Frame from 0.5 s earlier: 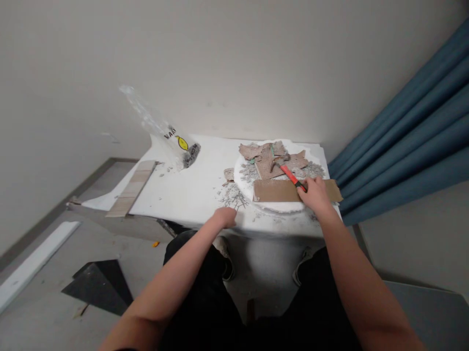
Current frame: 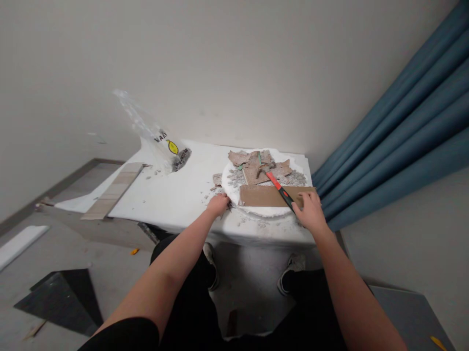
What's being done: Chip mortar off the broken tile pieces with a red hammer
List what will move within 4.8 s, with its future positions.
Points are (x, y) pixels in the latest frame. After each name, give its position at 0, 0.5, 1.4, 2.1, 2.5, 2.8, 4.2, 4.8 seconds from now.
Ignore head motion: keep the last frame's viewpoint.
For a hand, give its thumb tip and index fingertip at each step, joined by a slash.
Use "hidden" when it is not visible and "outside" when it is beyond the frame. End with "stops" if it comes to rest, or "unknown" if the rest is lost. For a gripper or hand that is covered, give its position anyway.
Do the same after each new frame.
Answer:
red and black claw hammer: (282, 191) (285, 195) (279, 187) (277, 185) stops
left hand: (226, 205)/(228, 205) (219, 201)/(217, 198) (244, 184)/(240, 189) (245, 186)/(243, 191) stops
right hand: (294, 203)/(296, 196) (296, 205)/(298, 198) (273, 193)/(275, 188) (270, 192)/(272, 187) (271, 192)/(272, 187) (270, 192)/(272, 188) (279, 193)/(282, 191) (279, 193)/(282, 191)

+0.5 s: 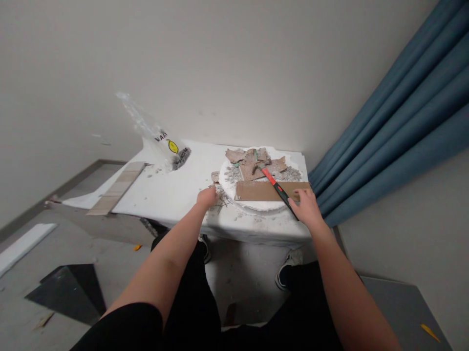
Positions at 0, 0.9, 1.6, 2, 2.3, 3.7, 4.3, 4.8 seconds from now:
red and black claw hammer: (278, 189) (274, 182) (272, 181) (271, 179) (271, 179) (270, 178) (268, 177) (266, 175)
left hand: (216, 197)/(215, 194) (239, 180)/(236, 185) (241, 181)/(239, 186) stops
right hand: (289, 199)/(291, 193) (268, 188)/(270, 184) (265, 187)/(267, 182) (266, 187)/(267, 183) (265, 187)/(267, 184) (273, 188)/(277, 186) stops

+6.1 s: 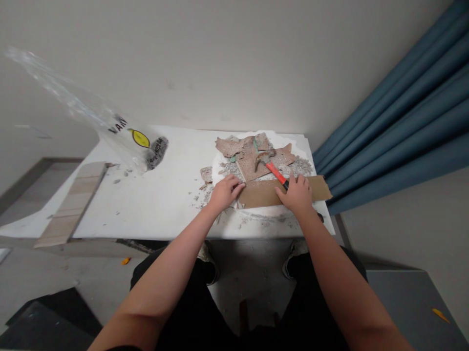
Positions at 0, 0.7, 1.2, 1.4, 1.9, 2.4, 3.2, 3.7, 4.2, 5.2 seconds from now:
red and black claw hammer: (284, 181) (284, 181) (284, 181) (284, 181) (284, 181) (284, 181) (284, 181) (285, 179) (273, 211) (270, 208)
right hand: (277, 187)/(290, 176) (273, 185)/(272, 172) (278, 178)/(271, 174) (282, 182)/(273, 174) (283, 184)/(275, 178) (283, 184)/(276, 178) (284, 187)/(288, 184) (287, 187)/(287, 190) (280, 211)/(274, 202) (274, 212)/(267, 199)

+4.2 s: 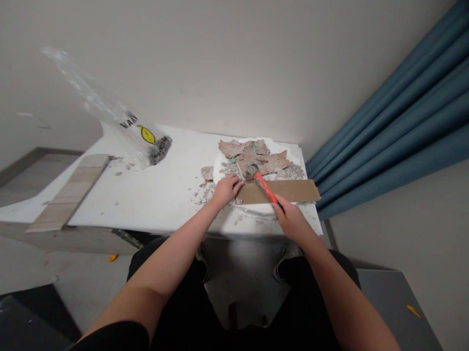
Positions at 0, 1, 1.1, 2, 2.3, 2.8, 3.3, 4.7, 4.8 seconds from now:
red and black claw hammer: (270, 194) (266, 192) (262, 196) (262, 195) (264, 195) (262, 191) (258, 187) (253, 196) (257, 193)
left hand: (243, 183)/(240, 188) (243, 184)/(240, 190) (243, 184)/(240, 190) (243, 184)/(239, 190) (247, 205)/(241, 181) (240, 182)/(238, 183) (238, 182)/(236, 184) (227, 180)/(224, 169) (214, 177)/(215, 170)
right hand: (274, 204)/(269, 198) (269, 205)/(264, 195) (267, 206)/(263, 198) (266, 207)/(261, 197) (268, 207)/(263, 198) (266, 202)/(261, 194) (261, 202)/(257, 192) (259, 207)/(257, 200) (261, 205)/(258, 197)

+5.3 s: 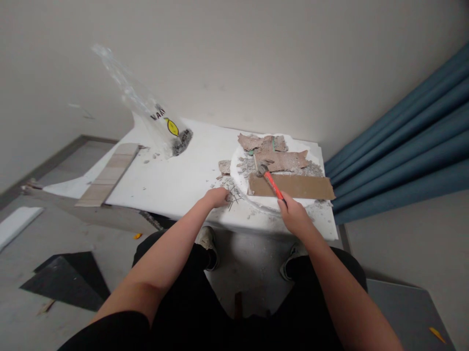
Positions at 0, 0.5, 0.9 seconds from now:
left hand: (225, 203)/(225, 202) (235, 203)/(233, 200) (229, 192)/(227, 188)

